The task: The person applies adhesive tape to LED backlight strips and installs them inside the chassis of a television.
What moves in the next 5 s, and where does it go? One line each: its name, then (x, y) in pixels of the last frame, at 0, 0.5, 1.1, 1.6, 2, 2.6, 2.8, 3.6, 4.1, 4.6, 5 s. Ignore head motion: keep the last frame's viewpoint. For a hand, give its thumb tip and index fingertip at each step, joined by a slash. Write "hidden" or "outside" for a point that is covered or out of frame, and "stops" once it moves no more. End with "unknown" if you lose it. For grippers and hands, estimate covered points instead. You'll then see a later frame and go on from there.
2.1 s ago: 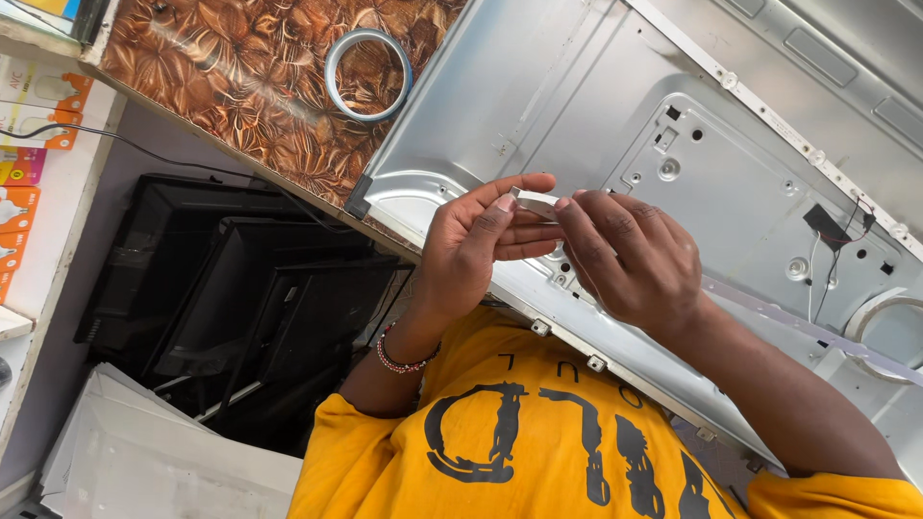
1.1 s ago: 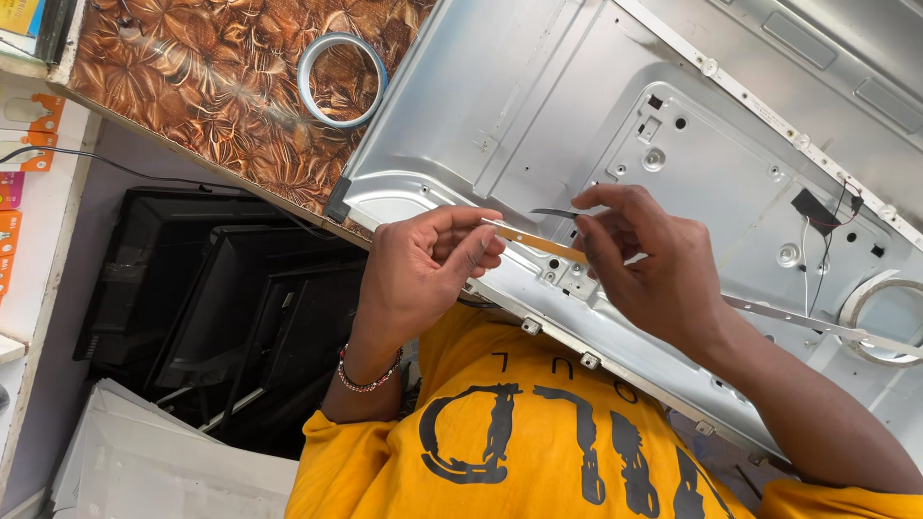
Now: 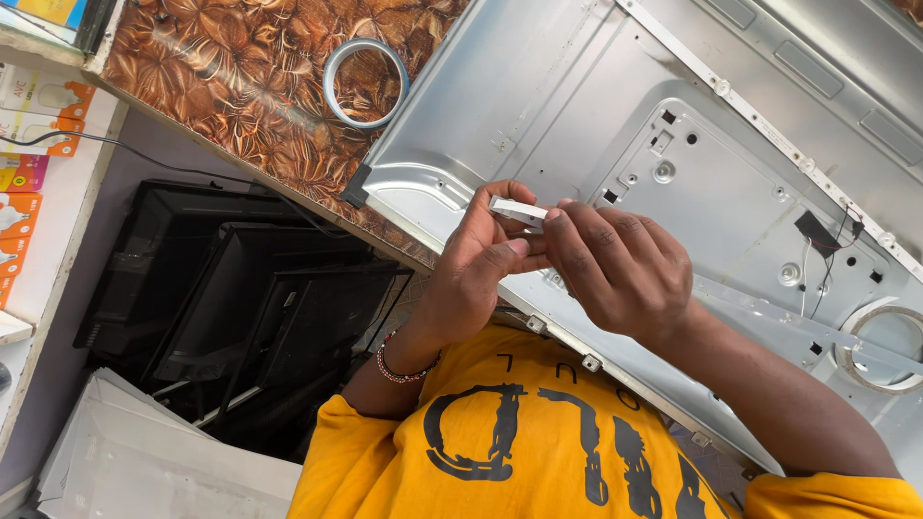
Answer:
white LED backlight strip: (710, 291) (709, 293) (712, 296) (715, 301) (716, 300) (715, 300) (716, 299) (718, 297) (754, 304) (774, 313) (764, 296)
short tape piece with white backing: (525, 211) (523, 214) (524, 215) (531, 218) (530, 217) (528, 217) (529, 217) (533, 220) (543, 223) (563, 223) hidden
left hand: (520, 239)/(529, 206) (519, 230)/(538, 196) (516, 226)/(543, 201) (529, 233)/(542, 210) (531, 233)/(542, 209) (527, 228)/(544, 207) (528, 231)/(543, 209) (516, 214)/(546, 209) (520, 218)/(549, 213) (545, 218)/(539, 202) (569, 199)/(553, 187)
right hand: (558, 228)/(550, 214) (555, 234)/(545, 232) (566, 224)/(547, 227) (559, 238)/(549, 228) (558, 229)/(546, 232) (564, 228)/(545, 234) (565, 230)/(545, 232) (566, 234)/(547, 234) (571, 228)/(563, 237) (610, 263)/(600, 229) (726, 301)/(713, 267)

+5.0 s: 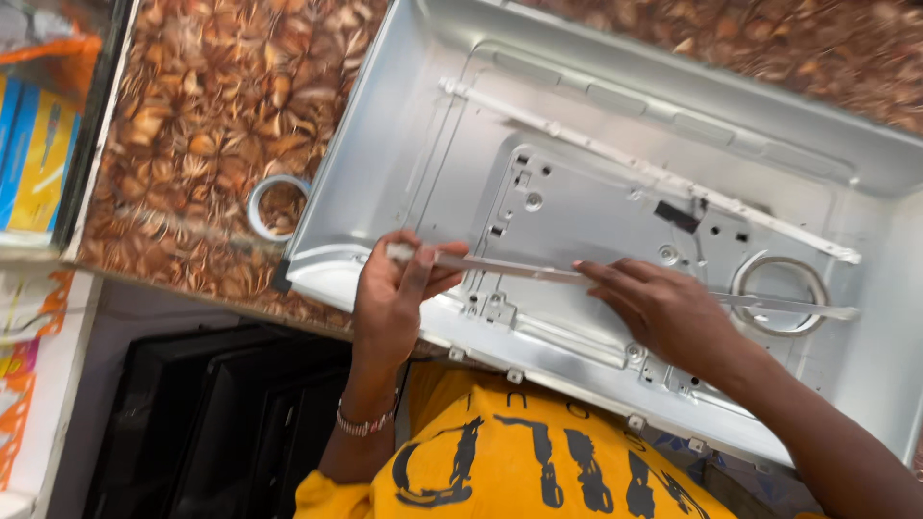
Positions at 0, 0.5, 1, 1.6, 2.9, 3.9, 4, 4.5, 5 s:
white LED backlight strip: (613, 283) (621, 281) (613, 273) (614, 275) (643, 295) stops
grey-white tape roll: (779, 294) (779, 294) (779, 294) (779, 294) (617, 311) (598, 307) (590, 323) (559, 397) (558, 417)
left hand: (424, 252)/(419, 247) (455, 250)/(446, 229) (443, 216)/(401, 200) (573, 359)/(576, 295) (637, 331)/(629, 303) (610, 329)/(592, 322) (605, 332)/(586, 323) (601, 374)/(583, 360) (575, 390)/(560, 381)
right hand: (598, 296)/(578, 272) (612, 305)/(589, 263) (773, 352)/(779, 330) (736, 275)/(757, 296) (638, 362)/(638, 352) (612, 359)/(615, 346) (600, 374)/(609, 353) (588, 430)/(598, 418) (767, 313)/(767, 301)

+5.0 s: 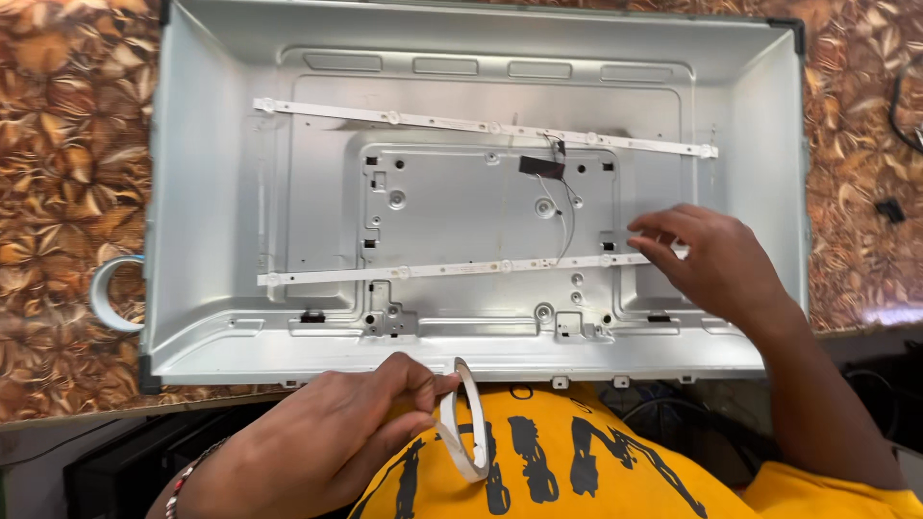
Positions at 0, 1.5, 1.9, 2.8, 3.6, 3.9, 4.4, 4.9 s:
grey-white tape roll: (464, 420) (484, 419) (484, 414) (486, 413) (482, 392) (479, 407) (488, 414) (485, 421)
small razor blade: hidden hidden hidden (524, 338) (500, 399) (490, 423) (518, 404) (499, 415)
left hand: (427, 417)/(423, 406) (468, 416)/(459, 382) (466, 398)/(460, 378) (473, 405)/(468, 380) (480, 381)/(454, 342) (473, 391)/(453, 365) (473, 403)/(458, 383) (474, 418)/(450, 388)
right hand: (630, 246)/(631, 233) (599, 317)/(607, 307) (606, 319)/(613, 321) (547, 361)/(517, 365) (489, 460)/(491, 443) (494, 440)/(489, 434) (548, 392)/(529, 394) (526, 416)/(514, 406)

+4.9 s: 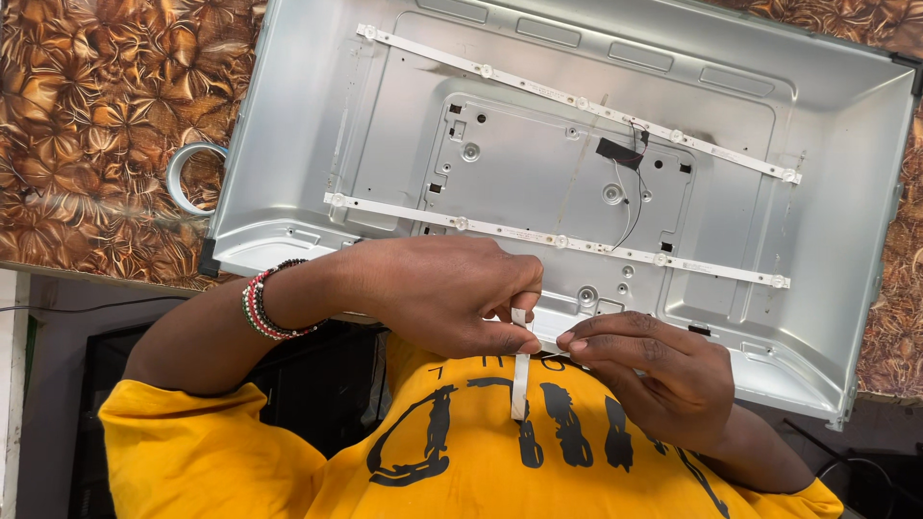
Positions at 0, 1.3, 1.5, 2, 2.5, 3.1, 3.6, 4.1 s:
grey-white tape roll: (521, 372) (533, 375) (530, 379) (539, 380) (538, 384) (546, 386) (548, 386) (731, 196)
small razor blade: (557, 355) (556, 355) (576, 365) (563, 361) (560, 374) (563, 369) (567, 451) hidden
left hand: (531, 352)/(509, 321) (551, 345)/(519, 334) (549, 353)/(521, 339) (559, 356)/(526, 341) (560, 359)/(523, 342) (558, 355)/(518, 343) (541, 335)/(509, 319) (464, 291)/(469, 277)
right hand: (583, 362)/(575, 348) (591, 374)/(571, 352) (610, 374)/(593, 368) (588, 382)/(575, 364) (590, 397)/(570, 377) (588, 390)/(574, 375) (594, 428)/(580, 439) (707, 232)/(708, 222)

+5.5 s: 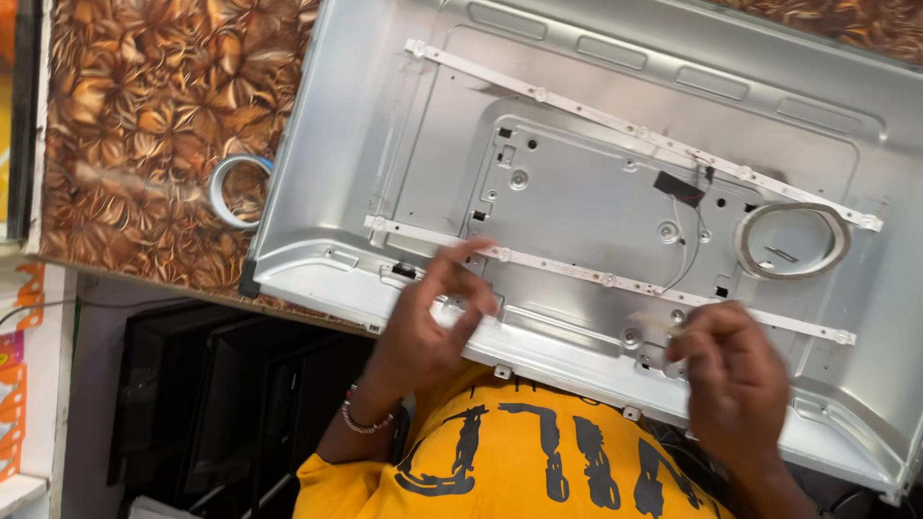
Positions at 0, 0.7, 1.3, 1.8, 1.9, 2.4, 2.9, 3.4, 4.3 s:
white LED backlight strip: (609, 280) (611, 282) (639, 255) (635, 255) (627, 253) (626, 256) (616, 261) (589, 272) (579, 270)
short dark tape piece: (656, 323) (707, 274) (725, 257) hidden hidden hidden hidden hidden hidden
left hand: (490, 302)/(493, 245) (476, 254)/(503, 253) (347, 178)/(282, 120) (379, 203)/(304, 130) (400, 205)/(340, 123) (395, 186)/(380, 132) (410, 201)/(423, 167) (525, 276)/(528, 221) (560, 275)/(557, 260)
right hand: (692, 336)/(681, 344) (697, 325)/(718, 303) (720, 308)/(741, 281) (741, 305)/(763, 271) (743, 304)/(767, 273) (744, 299)/(765, 271) (732, 300)/(753, 268) (721, 309)/(742, 277) (684, 347)/(695, 334)

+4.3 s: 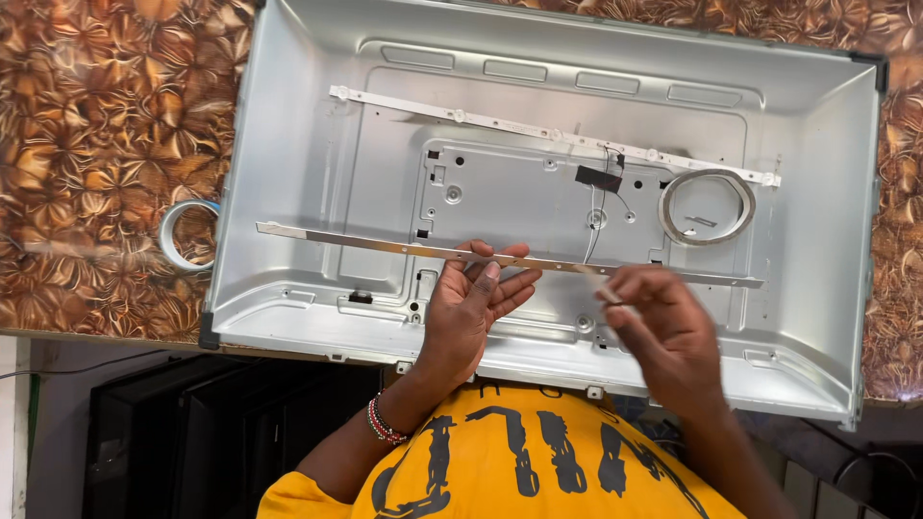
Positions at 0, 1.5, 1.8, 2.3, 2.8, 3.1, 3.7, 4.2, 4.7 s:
white LED backlight strip: (512, 261) (530, 269) (530, 265) (525, 264) (521, 260) (528, 257) (547, 249) (554, 250) (563, 247)
short dark tape piece: hidden hidden hidden (669, 244) (703, 244) (725, 244) (772, 244) (809, 248) (829, 241)
left hand: (494, 267)/(489, 254) (401, 291)/(352, 237) (406, 287)/(343, 239) (413, 287)/(342, 234) (421, 286)/(350, 230) (432, 287)/(367, 226) (445, 280)/(382, 223) (448, 282)/(387, 225) (451, 283)/(391, 226)
right hand: (610, 314)/(618, 301) (647, 294)/(660, 267) (642, 284)/(664, 259) (638, 289)/(682, 263) (630, 292)/(672, 265) (639, 293)/(677, 269) (730, 290)/(775, 270) (767, 292)/(807, 275) (786, 288)/(826, 270)

